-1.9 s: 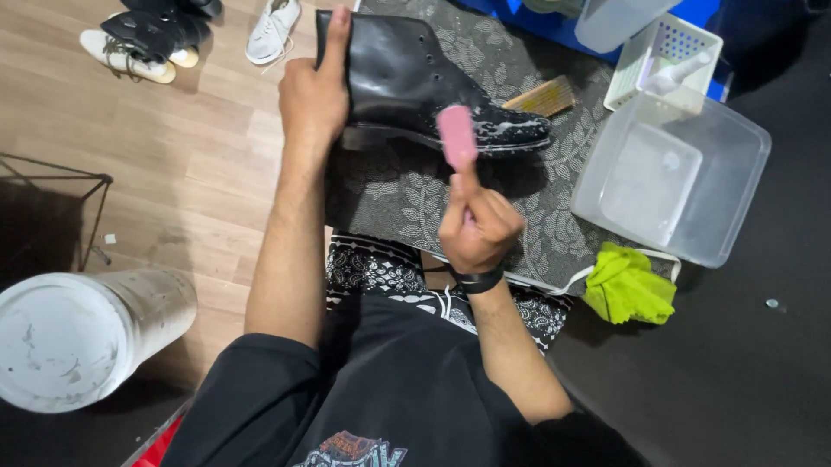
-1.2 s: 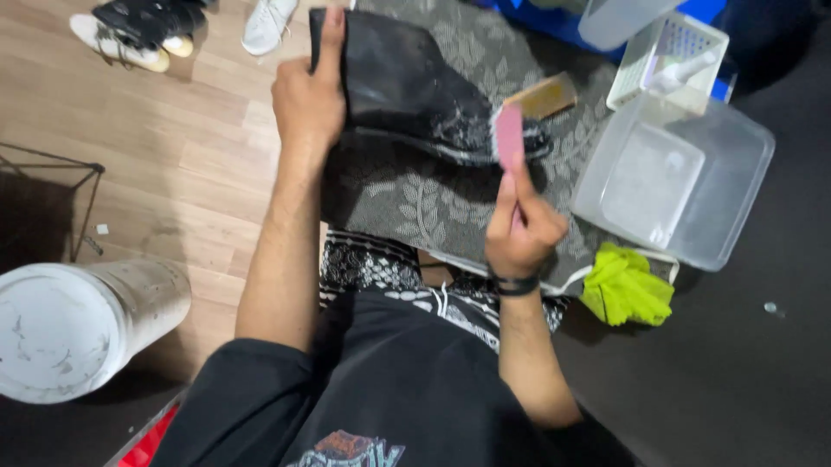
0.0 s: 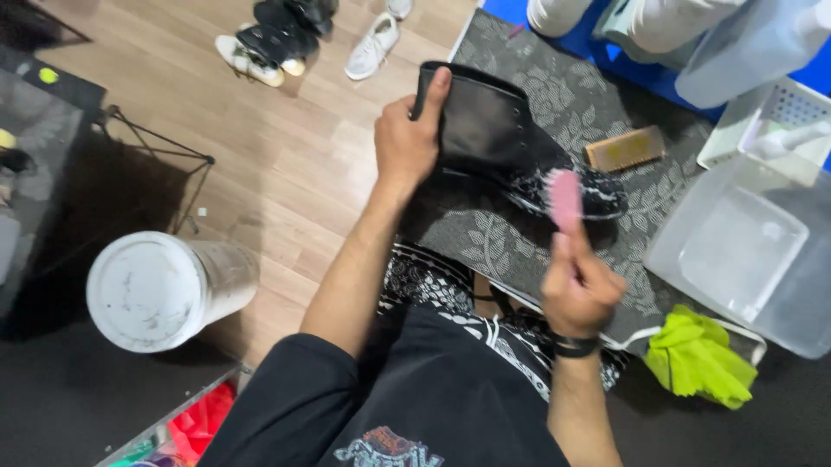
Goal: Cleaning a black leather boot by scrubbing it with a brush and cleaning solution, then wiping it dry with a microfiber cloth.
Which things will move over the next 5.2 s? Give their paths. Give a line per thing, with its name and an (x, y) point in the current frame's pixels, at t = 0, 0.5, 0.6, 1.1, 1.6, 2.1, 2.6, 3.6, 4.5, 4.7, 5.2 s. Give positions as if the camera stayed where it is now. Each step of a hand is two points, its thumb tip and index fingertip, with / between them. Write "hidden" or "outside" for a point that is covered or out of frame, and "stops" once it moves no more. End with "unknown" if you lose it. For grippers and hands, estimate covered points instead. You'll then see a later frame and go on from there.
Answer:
black leather boot: (506, 143) (506, 145) (506, 141) (501, 141) (501, 138) (499, 133) (493, 137) (494, 85) (495, 140) (493, 140) (494, 151)
pink scrub brush: (567, 221) (629, 222) (632, 207) (630, 203) (607, 250) (642, 274) (672, 293) stops
lime green microfiber cloth: (699, 358) (699, 358) (699, 358) (699, 358) (699, 358) (699, 358) (697, 353) (496, 150) (607, 164) (576, 173) (609, 179)
left hand: (443, 74)/(420, 131) (442, 76)/(417, 133) (444, 76)/(417, 132) (443, 76)/(421, 132) (441, 70)/(423, 127) (448, 58)/(429, 117) (433, 68)/(413, 115) (452, 61)/(437, 123) (446, 72)/(423, 130) (443, 73)/(428, 131) (435, 80)/(421, 135)
right hand: (566, 235)/(577, 217) (615, 237)/(610, 256) (619, 228)/(634, 212) (606, 226)/(617, 208) (569, 276)/(587, 249) (646, 312)/(654, 307) (678, 373)/(722, 362) (478, 214)/(460, 145) (605, 170)/(603, 162) (552, 183)/(574, 157) (618, 189)/(612, 170)

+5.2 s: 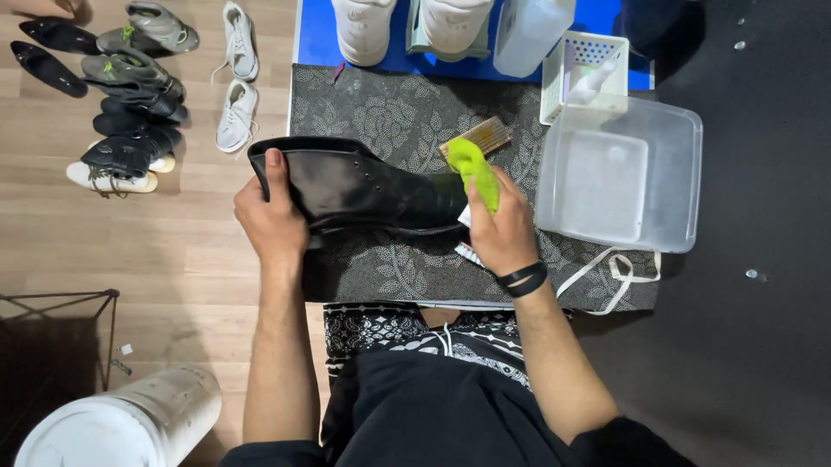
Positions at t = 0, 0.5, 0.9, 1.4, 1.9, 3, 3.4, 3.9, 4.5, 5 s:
black leather boot: (361, 189) (353, 188) (356, 180) (353, 180) (357, 179) (341, 174) (355, 176) (366, 195) (359, 204) (366, 201)
lime green microfiber cloth: (473, 171) (446, 194) (452, 180) (449, 197) (462, 190) (439, 212) (466, 205) (475, 168) (423, 194) (477, 208)
left hand: (271, 153)/(288, 203) (269, 156)/(287, 205) (269, 136)/(294, 193) (268, 137)/(291, 192) (266, 137)/(292, 191) (268, 134)/(292, 187) (266, 138)/(293, 189) (269, 162)/(290, 206) (277, 178)/(291, 214) (273, 169)/(290, 209)
right hand: (474, 185)/(465, 167) (431, 239)/(421, 185) (421, 210)/(440, 165) (404, 231)/(426, 184) (466, 223)/(451, 184) (411, 263)/(387, 201) (450, 257)/(437, 201) (461, 159)/(459, 189) (413, 213)/(394, 185) (473, 238)/(461, 193)

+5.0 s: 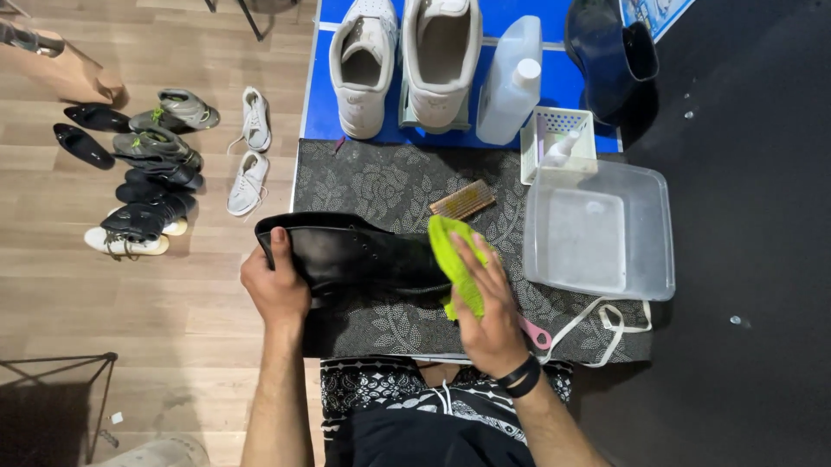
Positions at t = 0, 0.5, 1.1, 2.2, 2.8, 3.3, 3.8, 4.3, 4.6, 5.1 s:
black leather boot: (361, 257) (363, 254) (334, 250) (344, 246) (351, 242) (337, 244) (364, 256) (377, 276) (379, 275) (372, 277)
lime green microfiber cloth: (457, 259) (468, 259) (411, 268) (432, 257) (446, 245) (408, 262) (470, 400) (591, 341) stops
left hand: (275, 230)/(289, 266) (275, 227)/(289, 266) (271, 225)/(287, 264) (270, 216)/(291, 260) (276, 211)/(297, 251) (274, 221)/(291, 258) (273, 235)/(286, 267) (295, 296)/(303, 261) (294, 291)/(266, 260) (306, 284)/(290, 264)
right hand: (458, 289)/(446, 247) (472, 273)/(470, 235) (379, 311)/(373, 256) (380, 291)/(397, 244) (428, 271)/(436, 230) (360, 302)/(379, 251) (513, 346)/(482, 332) (605, 337)/(615, 318) (584, 326)/(626, 307) (499, 333)/(522, 311)

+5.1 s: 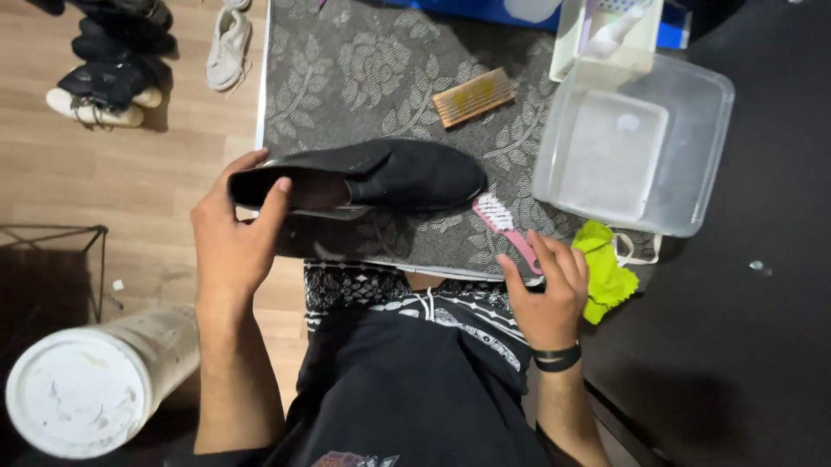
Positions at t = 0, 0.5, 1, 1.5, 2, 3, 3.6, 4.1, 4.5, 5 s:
black leather boot: (361, 179) (359, 205) (353, 242) (352, 225) (360, 173) (341, 191) (354, 191) (346, 187) (353, 203) (382, 207)
pink scrub brush: (508, 231) (516, 256) (656, 184) (635, 167) (660, 212) (686, 212) (667, 223) (674, 228) (681, 231) (669, 221)
left hand: (280, 180)/(262, 154) (281, 251)/(235, 196) (291, 315)/(306, 325) (278, 291)/(303, 298) (276, 178)/(280, 186) (276, 211)/(265, 195) (288, 190)/(317, 179) (269, 176)/(298, 171) (297, 114)/(307, 153) (361, 130)/(349, 165)
right hand: (498, 255)/(528, 234) (516, 261)/(522, 259) (665, 196)/(664, 182) (649, 172)/(649, 163) (669, 222)/(675, 212) (681, 228)/(692, 217) (670, 236)/(684, 222) (673, 240)/(675, 232) (682, 243)/(674, 262) (664, 240)/(641, 253)

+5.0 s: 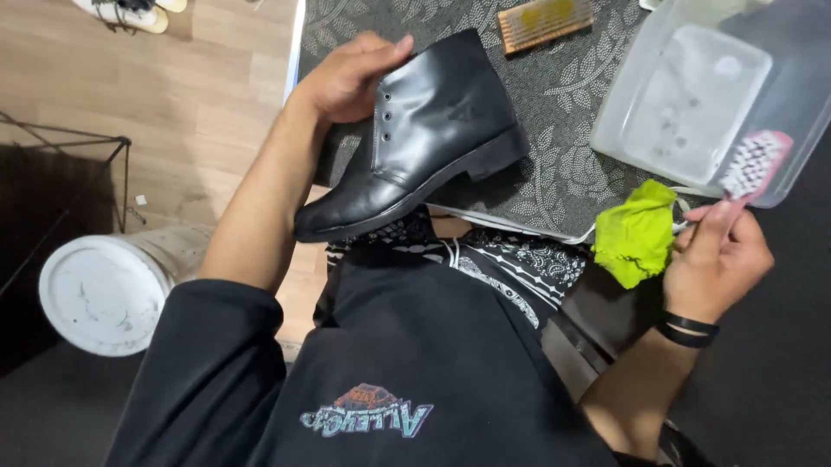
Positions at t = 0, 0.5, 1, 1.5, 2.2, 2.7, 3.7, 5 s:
black leather boot: (422, 136) (419, 142) (419, 135) (420, 133) (420, 142) (420, 146) (417, 142) (401, 142)
pink scrub brush: (745, 185) (767, 180) (746, 195) (738, 187) (519, 173) (554, 158) (529, 120) (454, 119)
left hand: (410, 41)/(391, 83) (407, 35)/(366, 69) (402, 33)/(368, 73) (401, 42)/(381, 82) (409, 57)/(393, 92) (413, 56)/(405, 90) (388, 31)/(422, 81) (348, 14)/(423, 86)
right hand: (734, 206)/(700, 219) (739, 197)/(697, 221) (777, 215)/(736, 239) (776, 209)/(733, 238) (533, 184)/(535, 172) (565, 174)/(561, 168) (521, 135)/(530, 124) (470, 133)/(468, 128)

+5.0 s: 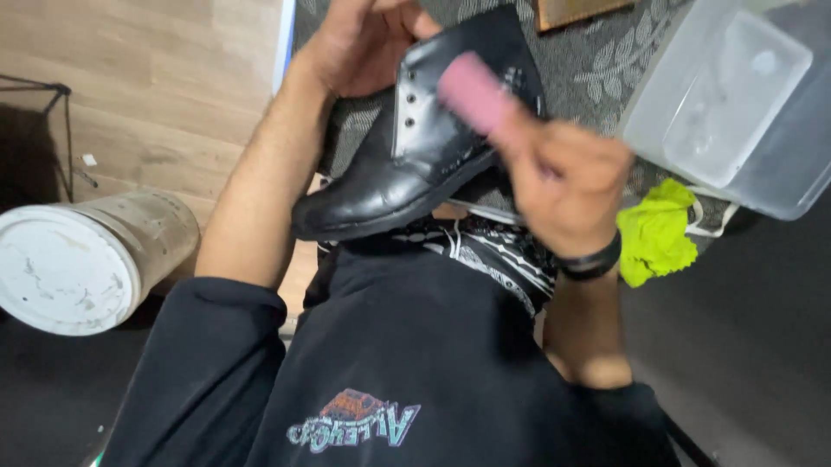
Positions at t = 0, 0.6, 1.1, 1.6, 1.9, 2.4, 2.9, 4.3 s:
black leather boot: (428, 136) (427, 141) (426, 136) (441, 130) (451, 129) (446, 125) (447, 127) (454, 122)
pink scrub brush: (493, 114) (529, 122) (522, 122) (772, 115) (719, 96) (706, 100) outside (803, 199)
left hand: outside/(455, 69) outside/(452, 64) outside outside outside outside outside outside
right hand: (510, 132)/(509, 126) (532, 136)/(532, 123) (548, 132)/(556, 111) (774, 118)/(774, 103) (717, 112)/(723, 99) (697, 133)/(696, 118) (822, 144)/(830, 108) (790, 232)/(758, 240)

